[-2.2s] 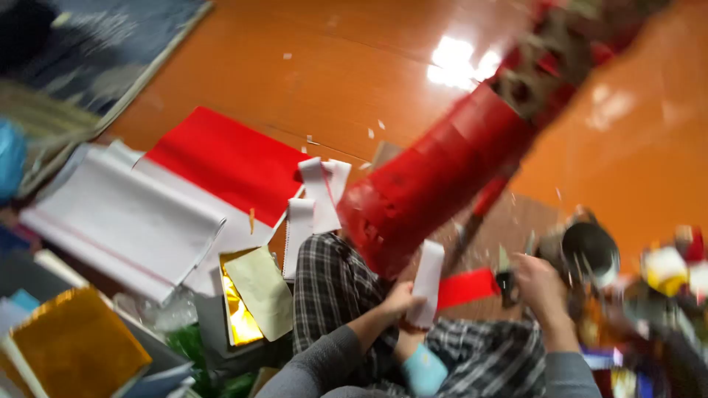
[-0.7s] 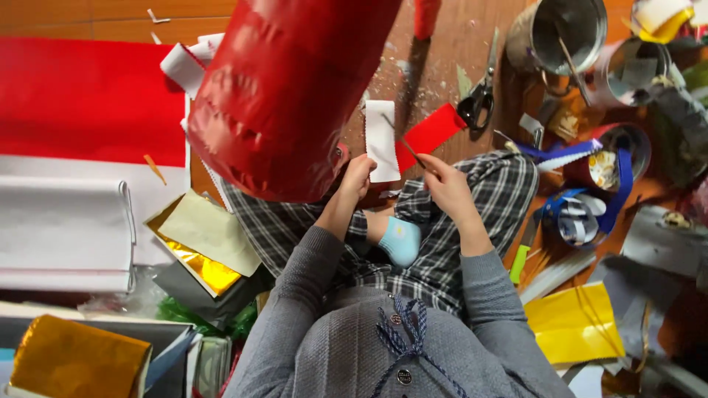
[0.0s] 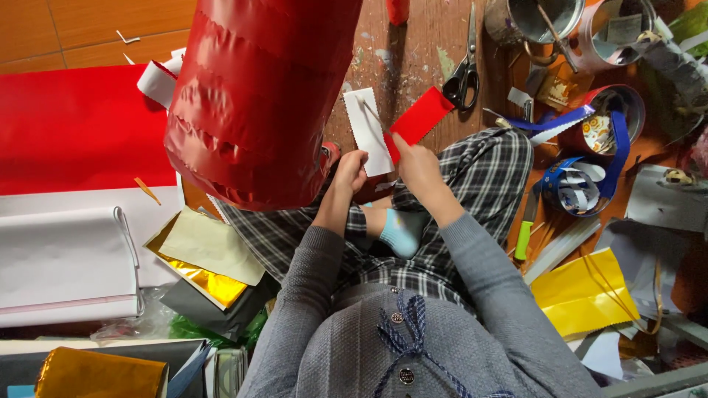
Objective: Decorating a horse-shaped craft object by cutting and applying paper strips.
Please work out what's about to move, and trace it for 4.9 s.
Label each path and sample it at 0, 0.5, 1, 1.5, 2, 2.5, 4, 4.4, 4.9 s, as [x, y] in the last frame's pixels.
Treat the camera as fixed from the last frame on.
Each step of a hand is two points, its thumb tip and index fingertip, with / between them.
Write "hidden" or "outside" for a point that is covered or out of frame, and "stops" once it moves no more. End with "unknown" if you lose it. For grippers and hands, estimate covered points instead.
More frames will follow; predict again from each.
red paper strip with white back: [368, 132] [364, 131] [363, 139] [363, 139] [417, 150] [351, 119] outside outside outside
thin wooden glue stick: [378, 121] [402, 203] [368, 123] [442, 87] [537, 42] stops
left hand: [367, 155]/[366, 154] [365, 149]/[362, 150] [361, 160]/[360, 160] [357, 180]/[368, 165] [398, 165]/[406, 159] [262, 166]/[262, 116] outside outside [95, 70]/[117, 52]
right hand: [406, 159]/[394, 135] [423, 225]/[413, 209] [394, 158]/[388, 141] [438, 125]/[436, 103] [426, 173]/[420, 134] [443, 91]/[439, 75] outside outside [442, 115]/[434, 92]

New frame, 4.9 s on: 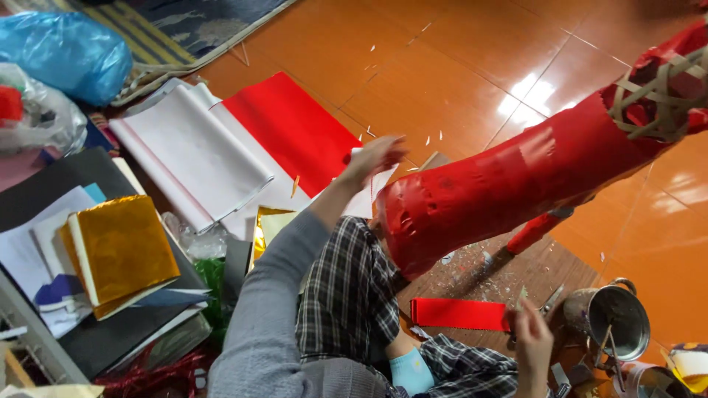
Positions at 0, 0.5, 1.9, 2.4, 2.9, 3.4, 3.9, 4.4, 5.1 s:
long folded serrated red-and-white paper strips: [333, 204] [333, 204] hidden hidden [302, 261] [357, 312] [413, 301] [446, 288] [374, 283]
left hand: [396, 137]/[405, 139] [277, 227]/[283, 226] [352, 178]/[357, 174] unknown
right hand: [520, 314]/[522, 298] [499, 322]/[496, 313] [554, 380]/[548, 359] [549, 377]/[541, 356] [348, 329]/[357, 297] [392, 326]/[400, 317] [465, 365]/[478, 363] [433, 359]/[436, 358] [448, 323]/[452, 323]

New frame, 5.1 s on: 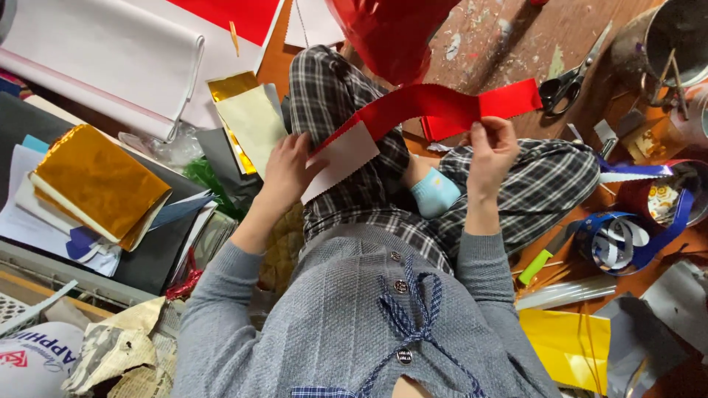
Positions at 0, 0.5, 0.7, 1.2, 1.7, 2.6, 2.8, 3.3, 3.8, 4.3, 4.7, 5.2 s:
long folded serrated red-and-white paper strips: [382, 116] [370, 129] [367, 150] [387, 161] [421, 155] [439, 154] [460, 143] [460, 148] [527, 138] [460, 171] [520, 215] [517, 197]
left hand: [328, 164]/[313, 147] [359, 129]/[360, 123] [378, 140]/[375, 134] [419, 107]/[425, 101] [445, 88]/[447, 84] [465, 115]/[476, 113] [450, 101]/[463, 78] [473, 120]/[473, 133] [460, 131]/[473, 161] [484, 93]/[522, 126] [506, 75]/[538, 62] [532, 128]/[558, 121]
right hand: [475, 123]/[480, 121] [420, 141]/[424, 136] [414, 144]/[417, 139] [440, 129]/[439, 122] [478, 110]/[472, 104] [497, 111]/[496, 108] [546, 98]/[539, 97] [429, 191]/[422, 183] [638, 165]/[638, 158] [446, 247]/[439, 245] [555, 364]/[526, 354] [560, 178]/[565, 182]

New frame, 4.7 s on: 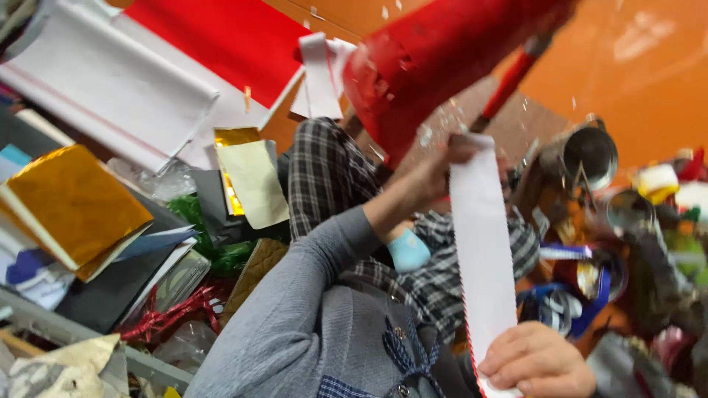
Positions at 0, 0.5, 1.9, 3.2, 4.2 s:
black-handled scissors: [516, 173] [516, 173] [532, 170] [452, 268] [488, 216]
long folded serrated red-and-white paper strips: [483, 260] [482, 243] [462, 184] [399, 207] [423, 216]
left hand: [470, 155]/[491, 150] [492, 191]/[508, 191] [477, 172]/[482, 174] [404, 204]/[431, 183] [429, 216]/[449, 193]
right hand: [519, 383]/[494, 377] [514, 227]/[517, 230] [498, 181]/[526, 164] [452, 313]/[416, 253] [437, 218]/[468, 186]

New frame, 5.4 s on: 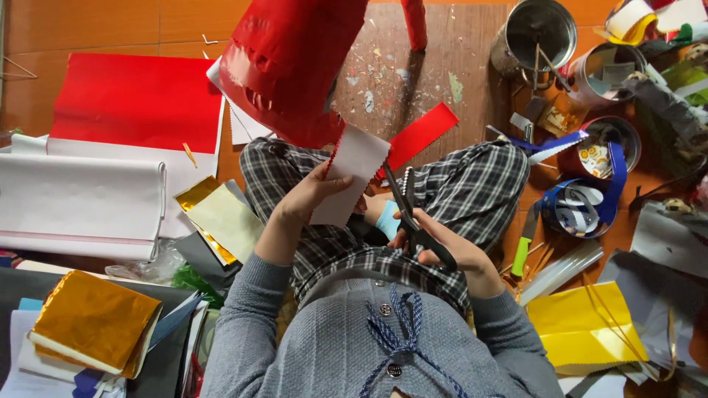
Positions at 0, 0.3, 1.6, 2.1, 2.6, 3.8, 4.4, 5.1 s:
thin wooden glue stick: [537, 66] [537, 66] [537, 66] [537, 66] [537, 66] [504, 45] [397, 104] [386, 132]
black-handled scissors: [407, 218] [407, 215] [514, 272] stops
long folded serrated red-and-white paper strips: [352, 174] [361, 190] [393, 143] [427, 73] [475, 93] stops
left hand: [362, 184]/[365, 167] [353, 203]/[370, 193] [404, 137]/[403, 145] [403, 122]/[403, 114] [396, 127]/[402, 125] [380, 123]/[379, 131] [377, 127]/[378, 135] [383, 138]/[384, 142]
right hand: [418, 262]/[392, 215] [447, 257]/[385, 217] [511, 237]/[513, 230] [442, 94]/[440, 85] [495, 107]/[495, 106] [491, 85]/[501, 76] [416, 128]/[412, 115] [404, 163]/[399, 147]

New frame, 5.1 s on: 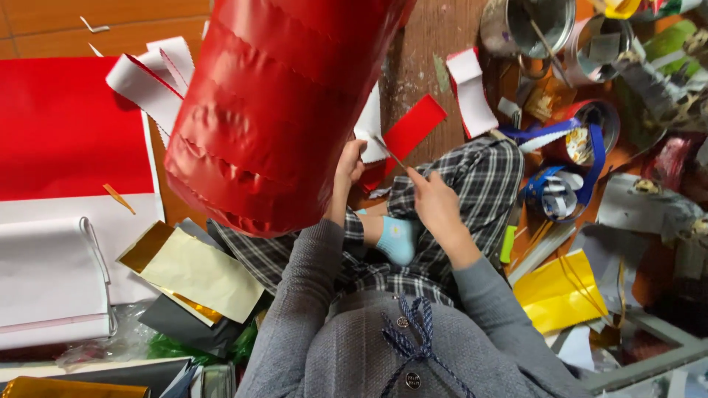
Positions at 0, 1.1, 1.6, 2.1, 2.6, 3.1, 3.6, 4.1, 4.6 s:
thin wooden glue stick: [393, 156] [403, 122] [534, 45] [566, 61] stops
red paper strip with white back: [371, 124] [370, 132] [378, 133] [476, 151] outside outside outside outside outside
left hand: [371, 137]/[369, 138] [369, 157]/[364, 155] [369, 177]/[379, 164] [477, 179]/[477, 169] unknown
right hand: [417, 189]/[407, 168] [415, 166]/[413, 139] [520, 97]/[522, 80] [462, 151]/[459, 141] outside outside outside unknown

